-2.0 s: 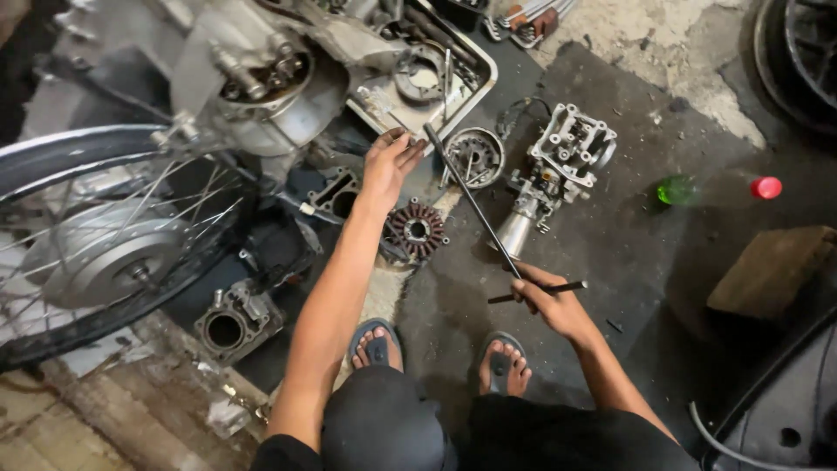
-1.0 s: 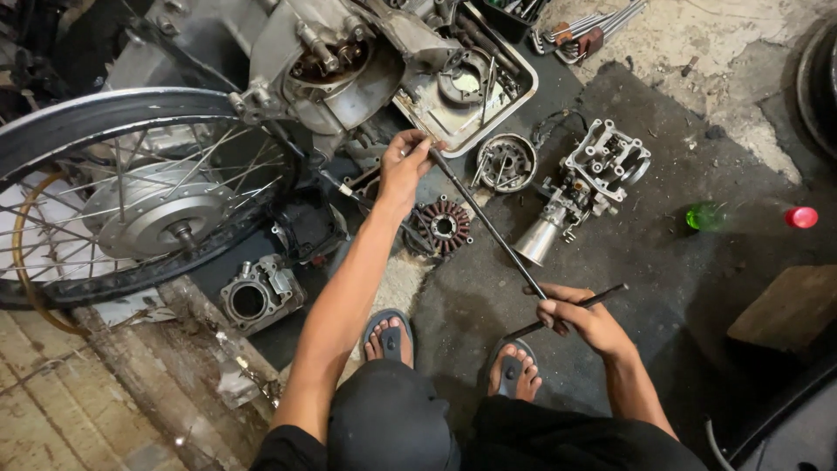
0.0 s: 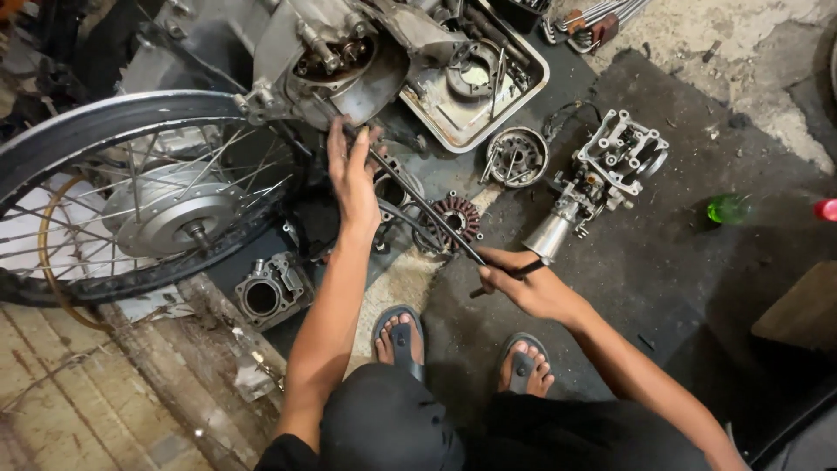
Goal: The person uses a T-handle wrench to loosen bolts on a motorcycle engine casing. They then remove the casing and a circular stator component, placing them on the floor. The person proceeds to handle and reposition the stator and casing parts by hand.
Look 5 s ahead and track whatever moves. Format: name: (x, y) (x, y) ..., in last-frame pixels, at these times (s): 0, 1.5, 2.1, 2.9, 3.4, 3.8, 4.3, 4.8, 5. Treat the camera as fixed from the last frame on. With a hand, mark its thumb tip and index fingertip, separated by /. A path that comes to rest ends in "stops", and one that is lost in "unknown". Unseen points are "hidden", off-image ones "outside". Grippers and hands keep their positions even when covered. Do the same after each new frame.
black T-handle wrench: (429, 212) (408, 203) (387, 195) (391, 186) (390, 186) (394, 192) (391, 186) (392, 189) (385, 200)
left hand: (365, 133)/(339, 117) (377, 142)/(339, 121) (395, 198)/(411, 209) (403, 178)/(410, 189) (395, 170)/(402, 185) (390, 164)/(397, 177) (385, 159)/(393, 171) (384, 160)/(390, 171) (377, 160)/(384, 171)
right hand: (486, 273)/(468, 256) (456, 254)/(440, 243) (459, 245)/(467, 216) (479, 287)/(468, 259) (463, 317)/(437, 290) (463, 320)/(437, 290) (476, 290)/(450, 253) (483, 289)/(468, 234) (461, 321)/(429, 291)

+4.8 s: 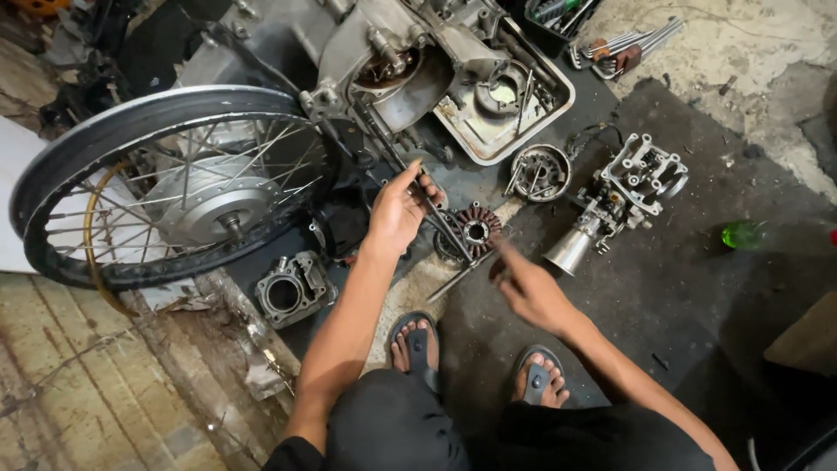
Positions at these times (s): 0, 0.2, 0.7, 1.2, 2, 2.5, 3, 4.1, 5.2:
left hand: (414, 161)/(418, 172) (407, 161)/(412, 172) (404, 156)/(410, 167) (400, 151)/(407, 160) (397, 150)/(402, 156) (401, 154)/(412, 159) (404, 160)/(413, 159) (435, 177)/(435, 205) (423, 166)/(423, 190)
right hand: (503, 289)/(491, 235) (481, 318)/(451, 287) (477, 316)/(452, 286) (474, 311)/(458, 281) (491, 280)/(489, 224) (459, 275)/(485, 290) (470, 263)/(471, 256) (513, 255)/(522, 214) (465, 275)/(479, 267)

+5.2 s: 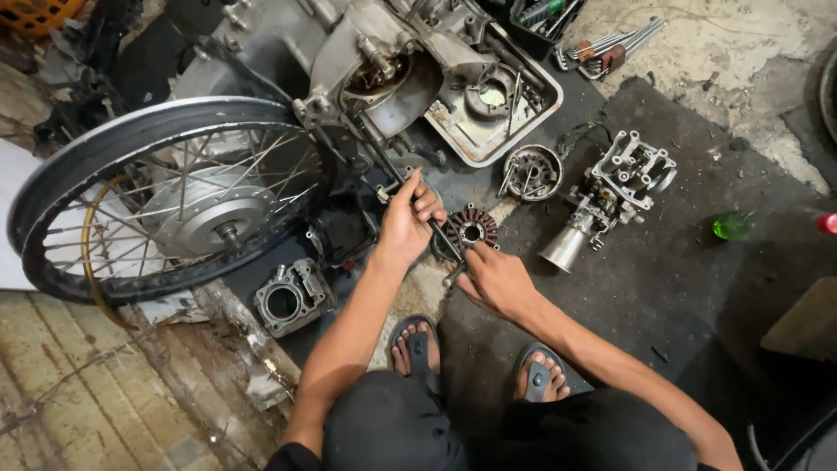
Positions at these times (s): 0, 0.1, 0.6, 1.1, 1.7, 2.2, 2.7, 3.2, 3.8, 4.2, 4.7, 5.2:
black T-handle wrench: (413, 194) (412, 194) (413, 196) (413, 196) (419, 195) (484, 222) (586, 211) (581, 216) (573, 225) (571, 223) (529, 233) (519, 245)
long silver bolt: hidden hidden hidden hidden hidden hidden (508, 184) (504, 185) (499, 186) (498, 173) (451, 166) (449, 173)
left hand: (414, 168)/(415, 191) (414, 168)/(415, 192) (413, 169)/(417, 191) (413, 168)/(418, 190) (410, 169)/(428, 182) (479, 195)/(496, 210) (499, 200)/(495, 201) (506, 198)/(496, 192) (498, 187)/(498, 186) (499, 182)/(493, 180) (470, 172)/(466, 174) (463, 173)/(460, 175)
right hand: (459, 275)/(472, 267) (460, 271)/(472, 267) (454, 262)/(472, 263) (456, 261)/(469, 268) (471, 269)/(483, 278) (515, 276)/(506, 279) (586, 267)/(578, 259) (584, 271)/(576, 266) (579, 275)/(571, 270) (580, 274)/(571, 266) (570, 287)/(558, 278) (569, 293)/(555, 286)

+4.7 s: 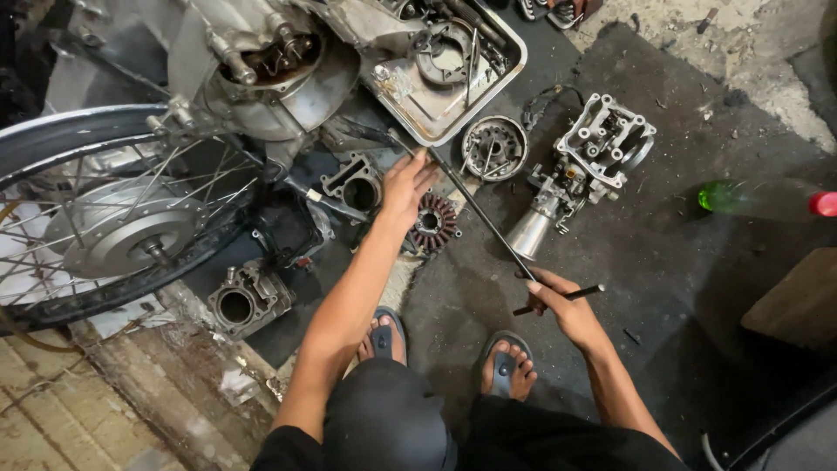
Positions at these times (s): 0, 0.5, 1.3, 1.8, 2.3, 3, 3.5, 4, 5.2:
black T-handle wrench: (489, 224) (480, 235) (480, 234) (482, 241) (449, 197) (439, 169) (441, 161) stops
long silver bolt: (402, 144) (401, 151) (396, 151) (393, 157) (335, 89) (345, 52) (344, 45) (340, 43) (333, 39)
left hand: (422, 150)/(421, 150) (416, 151)/(415, 152) (412, 162)/(412, 156) (412, 171)/(419, 171) (358, 110)/(372, 107) (359, 69)/(376, 73) (360, 63)/(378, 66) (360, 61)/(379, 63) (354, 58)/(373, 59)
right hand: (532, 286)/(522, 272) (530, 293)/(517, 281) (536, 294)/(521, 282) (544, 300)/(530, 289) (510, 264)/(501, 250) (498, 248)/(488, 235) (500, 241)/(492, 228) (506, 233)/(502, 221) (507, 237)/(501, 226)

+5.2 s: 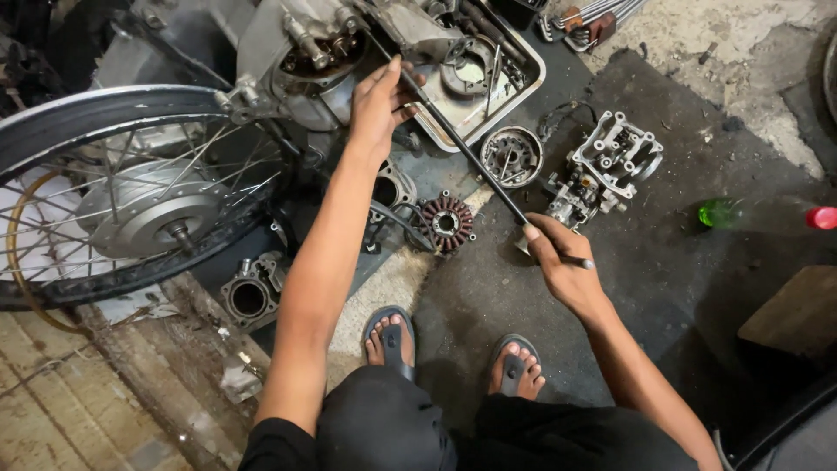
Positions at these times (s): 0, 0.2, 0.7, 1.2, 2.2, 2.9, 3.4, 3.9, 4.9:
black T-handle wrench: (471, 154) (472, 155) (471, 156) (470, 167) (476, 195) (462, 179) (460, 183) (467, 190) (499, 213)
long silver bolt: (379, 46) (378, 45) (375, 45) (375, 49) (381, 94) (369, 84) (369, 91) (372, 103) (399, 130)
left hand: (396, 64)/(412, 67) (393, 60)/(411, 64) (389, 63)/(406, 65) (393, 74)/(408, 77) (397, 110)/(413, 110) (390, 100)/(404, 105) (387, 109)/(398, 111) (392, 116)/(405, 118) (420, 139)/(431, 145)
right hand: (530, 231)/(523, 222) (534, 231)/(529, 218) (538, 227)/(521, 221) (536, 240)/(525, 228) (535, 260)/(523, 251) (526, 237)/(516, 231) (521, 242)/(509, 234) (530, 247)/(518, 239) (563, 263)/(551, 253)

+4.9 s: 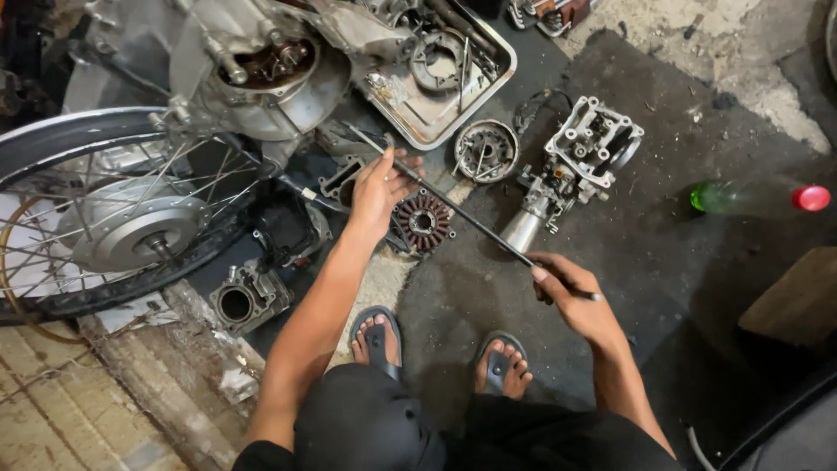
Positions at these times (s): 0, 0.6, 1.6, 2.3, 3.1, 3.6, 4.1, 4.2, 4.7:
black T-handle wrench: (471, 220) (465, 230) (473, 239) (474, 262) (468, 252) (475, 250) (503, 255) (504, 257) (500, 245)
long silver bolt: (365, 139) (360, 159) (367, 175) (375, 171) (400, 174) (409, 174) (445, 173) (443, 182) (447, 213)
left hand: (386, 147)/(401, 151) (378, 166)/(394, 166) (384, 180)/(398, 182) (394, 180)/(409, 181) (419, 187)/(430, 189) (430, 189)/(440, 192) (448, 193)/(444, 193) (451, 204)/(447, 200) (447, 226)/(449, 221)
right hand: (536, 271)/(526, 259) (526, 277)/(517, 263) (545, 277)/(530, 267) (546, 365)/(515, 290) (494, 288)/(501, 304) (505, 284)/(514, 306) (519, 286)/(529, 299) (518, 284)/(528, 295) (520, 283)/(531, 278)

